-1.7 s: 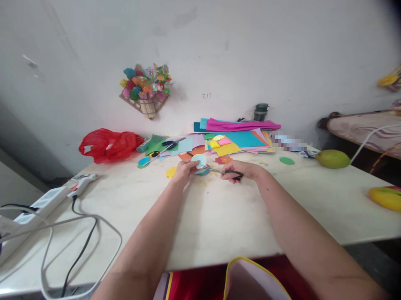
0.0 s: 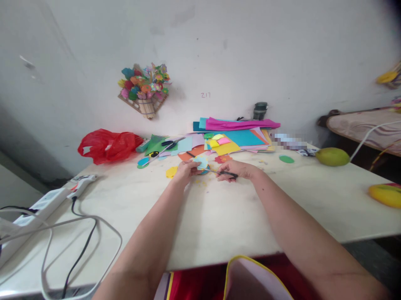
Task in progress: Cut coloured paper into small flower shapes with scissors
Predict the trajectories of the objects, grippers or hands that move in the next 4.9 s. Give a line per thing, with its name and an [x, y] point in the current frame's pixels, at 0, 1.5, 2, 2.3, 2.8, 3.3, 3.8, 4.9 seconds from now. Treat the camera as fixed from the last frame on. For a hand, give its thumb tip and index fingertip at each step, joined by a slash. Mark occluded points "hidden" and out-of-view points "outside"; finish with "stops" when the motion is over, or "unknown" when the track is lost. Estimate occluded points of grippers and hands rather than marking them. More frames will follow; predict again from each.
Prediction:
black-handled scissors: [220, 172] [219, 173] [225, 167] [222, 163] [214, 157] [215, 157] [213, 157] [213, 160]
light blue paper cutout: [201, 164] hidden [194, 157] [196, 157] [202, 158] [201, 158] [202, 158] [197, 156]
right hand: [217, 180]/[219, 180] [216, 180]/[217, 180] [223, 174]/[224, 175] [218, 168]/[221, 168] [207, 165]/[210, 157] [207, 164]/[211, 157] [206, 165]/[210, 157] [206, 165]/[209, 161]

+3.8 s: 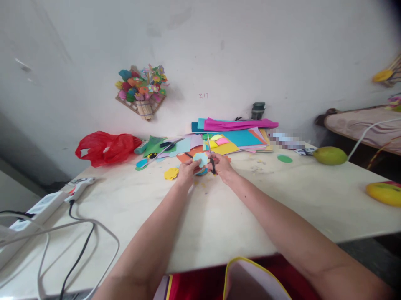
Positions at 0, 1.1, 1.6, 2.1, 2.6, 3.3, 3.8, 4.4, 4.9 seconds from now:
black-handled scissors: [211, 157] [212, 161] [206, 168] stops
light blue paper cutout: [200, 159] [195, 157] [192, 157] stops
left hand: [202, 161]/[200, 161] [196, 158]/[195, 160] [192, 158]/[190, 160] stops
right hand: [204, 166]/[208, 158] [205, 166]/[208, 162] [201, 167]/[204, 172] stops

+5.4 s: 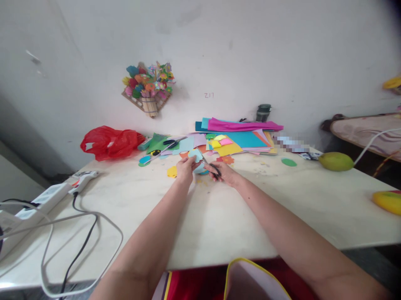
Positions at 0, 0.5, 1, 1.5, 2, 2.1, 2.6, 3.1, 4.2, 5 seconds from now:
black-handled scissors: [210, 167] [210, 166] [210, 167] [210, 166] [209, 167] [209, 167] [210, 167] [210, 167] [220, 161] [218, 156]
light blue paper cutout: [195, 156] [195, 156] [195, 156] [195, 156] [195, 156] [195, 156] [195, 157] [195, 157] [208, 165] hidden
light blue paper cutout: hidden hidden hidden hidden hidden hidden hidden hidden [210, 173] [207, 161]
left hand: [196, 156]/[194, 159] [196, 156]/[194, 158] [197, 157]/[195, 157] [196, 157]/[194, 158] [196, 157]/[193, 159] [196, 157]/[193, 159] [195, 157]/[194, 157] [196, 157]/[194, 157] [211, 170]/[209, 171] [209, 162]/[206, 164]
right hand: [204, 165]/[206, 171] [204, 166]/[207, 171] [205, 166]/[207, 172] [204, 166]/[207, 172] [202, 167]/[208, 172] [203, 167]/[208, 172] [203, 168]/[209, 172] [204, 169]/[207, 173] [212, 168]/[212, 160] [209, 161]/[214, 155]

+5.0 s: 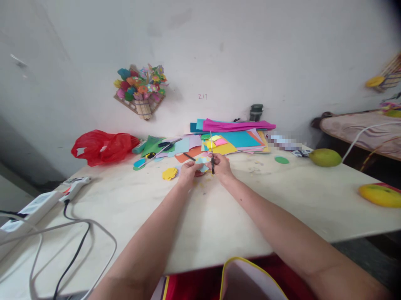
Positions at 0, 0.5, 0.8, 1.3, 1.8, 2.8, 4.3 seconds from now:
black-handled scissors: [212, 157] [215, 164] [219, 169] [219, 173] [218, 174] [216, 174] [217, 177]
light blue paper cutout: [202, 163] [191, 158] [190, 159] [195, 163] [197, 165] [198, 166] [199, 169]
left hand: [204, 164]/[201, 166] [193, 158]/[191, 161] [192, 159]/[190, 160] [196, 163]/[193, 165] [197, 165]/[195, 166] [197, 165]/[195, 166] [199, 168]/[195, 170]
right hand: [204, 162]/[208, 156] [209, 165]/[214, 168] [218, 173]/[221, 176] [217, 179]/[218, 180] [216, 181]/[218, 182] [214, 181]/[216, 181] [216, 185]/[217, 184]

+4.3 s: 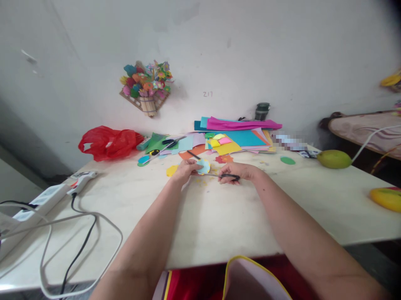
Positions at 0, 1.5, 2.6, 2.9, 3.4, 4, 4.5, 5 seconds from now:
black-handled scissors: [221, 176] [218, 174] [216, 155] [215, 156] [215, 156] [215, 160] [211, 165] [210, 165]
light blue paper cutout: [203, 167] [201, 164] [200, 157] [202, 158] [201, 157] [198, 156] stops
left hand: [203, 166]/[198, 168] [201, 164]/[200, 164] [201, 158]/[199, 159] [203, 159]/[200, 160] [203, 158]/[199, 161] [199, 157]/[195, 161] [196, 155]/[192, 158] [196, 156]/[193, 158]
right hand: [219, 184]/[220, 183] [217, 183]/[216, 181] [208, 165]/[212, 156] [207, 164]/[211, 157] [209, 164]/[212, 157] [210, 167]/[212, 160] [206, 165]/[208, 170] [205, 166]/[207, 171]

